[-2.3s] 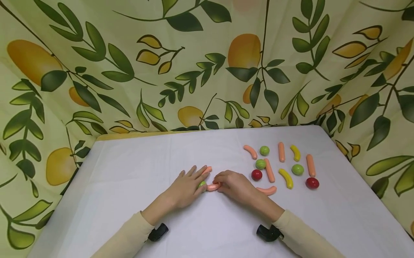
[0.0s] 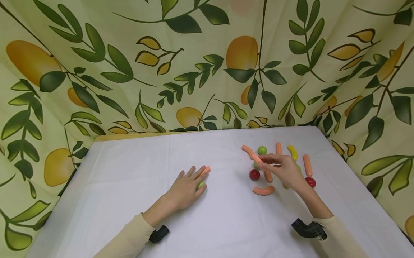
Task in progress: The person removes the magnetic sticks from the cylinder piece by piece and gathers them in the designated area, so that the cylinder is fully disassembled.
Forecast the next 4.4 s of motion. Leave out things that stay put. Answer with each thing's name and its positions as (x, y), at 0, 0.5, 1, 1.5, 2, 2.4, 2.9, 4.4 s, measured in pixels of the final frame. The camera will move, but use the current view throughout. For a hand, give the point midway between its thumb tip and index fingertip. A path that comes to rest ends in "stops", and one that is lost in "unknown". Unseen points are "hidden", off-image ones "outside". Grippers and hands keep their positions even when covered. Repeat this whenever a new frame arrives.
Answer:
curved pink toy sausage: (256, 158) (281, 149) (305, 145) (311, 151) (313, 151) (314, 152) hidden (315, 151)
right hand: (262, 163) (287, 150) (309, 143) (319, 148) (321, 150) (324, 150) (306, 145) (239, 171)

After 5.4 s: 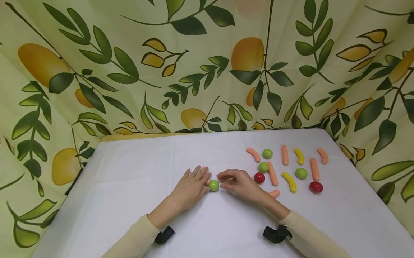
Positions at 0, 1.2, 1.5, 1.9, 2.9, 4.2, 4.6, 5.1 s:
green toy apple: (213, 186) (218, 181) (218, 179) (218, 178) (225, 176) (302, 160) (316, 163) (323, 167)
right hand: (220, 184) (218, 182) (218, 182) (217, 181) (225, 178) (306, 159) (319, 162) (326, 166)

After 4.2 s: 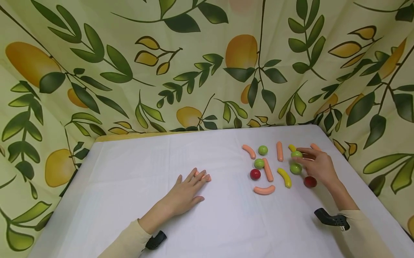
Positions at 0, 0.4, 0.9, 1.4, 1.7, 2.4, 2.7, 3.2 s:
green toy apple: (296, 156) (310, 159) (316, 163) (318, 166) stops
curved pink toy sausage: (204, 178) (204, 178) (204, 178) (207, 176) (209, 171) (226, 165) (232, 165) (241, 164)
right hand: (300, 155) (313, 157) (320, 161) (321, 164) stops

